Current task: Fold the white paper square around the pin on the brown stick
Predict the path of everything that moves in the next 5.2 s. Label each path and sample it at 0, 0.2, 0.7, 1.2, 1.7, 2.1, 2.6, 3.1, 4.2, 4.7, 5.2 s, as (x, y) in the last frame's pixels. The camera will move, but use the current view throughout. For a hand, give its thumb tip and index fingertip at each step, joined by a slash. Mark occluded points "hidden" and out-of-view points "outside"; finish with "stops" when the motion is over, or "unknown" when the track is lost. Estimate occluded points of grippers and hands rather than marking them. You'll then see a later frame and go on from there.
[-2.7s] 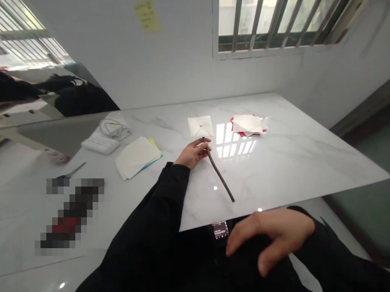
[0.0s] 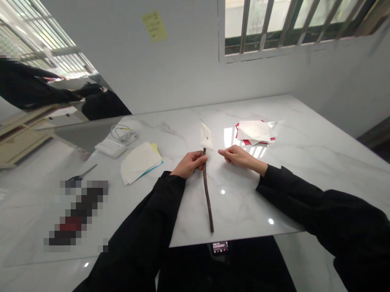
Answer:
brown stick: (207, 191) (211, 187) (209, 174) (212, 181) (213, 188) (214, 193) (217, 199) (217, 205) (216, 202) (218, 206) (218, 206)
white paper square: (207, 136) (199, 131) (190, 125) (191, 135) (189, 138) (192, 141) (199, 144) (201, 147) (209, 139) (205, 144) (204, 146)
small metal pin: (207, 138) (200, 132) (196, 134) (193, 135) (190, 139) (193, 142) (200, 145) (202, 148) (210, 139) (206, 144) (205, 147)
left hand: (210, 158)/(205, 164) (206, 152)/(203, 156) (203, 146)/(203, 151) (187, 139)/(189, 138) (189, 141)/(189, 137) (193, 142)/(193, 137) (200, 148)/(200, 139) (201, 148)/(204, 141) (205, 152)/(203, 148) (199, 144)/(201, 142) (204, 149)/(203, 144)
right hand: (217, 150)/(229, 163) (218, 149)/(219, 161) (207, 165)/(206, 173) (208, 171)/(209, 178) (208, 179)/(210, 184) (211, 150)/(207, 156) (208, 149)/(206, 151) (208, 151)/(208, 151) (215, 142)/(217, 142) (213, 143)/(211, 145) (213, 143)/(217, 132)

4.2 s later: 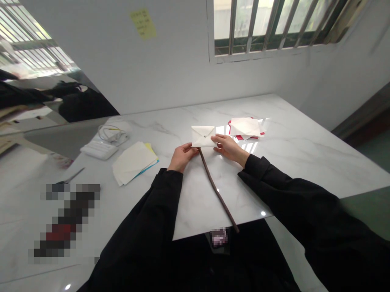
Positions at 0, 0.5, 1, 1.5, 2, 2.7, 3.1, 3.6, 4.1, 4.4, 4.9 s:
white paper square: (204, 136) (200, 141) (199, 143) (199, 146) (200, 146) (201, 147) (200, 147) (199, 146) (194, 143) (196, 145) (203, 148)
small metal pin: (205, 136) (201, 141) (200, 144) (200, 147) (201, 146) (201, 148) (200, 149) (200, 147) (209, 142) hidden hidden
left hand: (201, 149)/(198, 145) (194, 141)/(196, 139) (200, 145)/(198, 141) (201, 147)/(198, 141) (202, 146)/(200, 142) (203, 147)/(201, 143) (203, 147)/(202, 143) (200, 147)/(198, 143) (192, 142)/(189, 137) (194, 144)/(186, 137) (203, 150)/(181, 129)
right hand: (210, 138)/(211, 139) (208, 140)/(206, 142) (207, 139)/(211, 129) (203, 148)/(203, 142) (203, 149)/(202, 145) (202, 149)/(202, 147) (201, 150)/(203, 150) (201, 147)/(203, 146) (211, 142)/(210, 143) (209, 136)/(207, 137) (209, 138)/(207, 132)

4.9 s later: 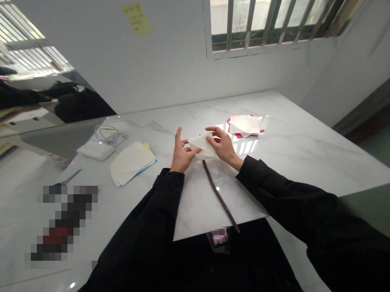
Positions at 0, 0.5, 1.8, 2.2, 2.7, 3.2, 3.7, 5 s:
white paper square: (202, 147) (204, 141) (201, 135) (199, 130) (199, 132) (201, 130) (199, 133) (197, 135)
left hand: (201, 149)/(179, 128) (196, 146)/(186, 130) (189, 135)/(190, 146) (186, 134)/(187, 147) (185, 134)/(186, 147) (195, 144)/(183, 124) (192, 141)/(189, 133) (187, 142)/(181, 130)
right hand: (207, 137)/(205, 131) (211, 132)/(211, 128) (212, 129)/(210, 139) (212, 129)/(214, 133) (216, 137)/(212, 133) (217, 138)/(212, 123) (213, 132)/(209, 127) (213, 132)/(210, 128)

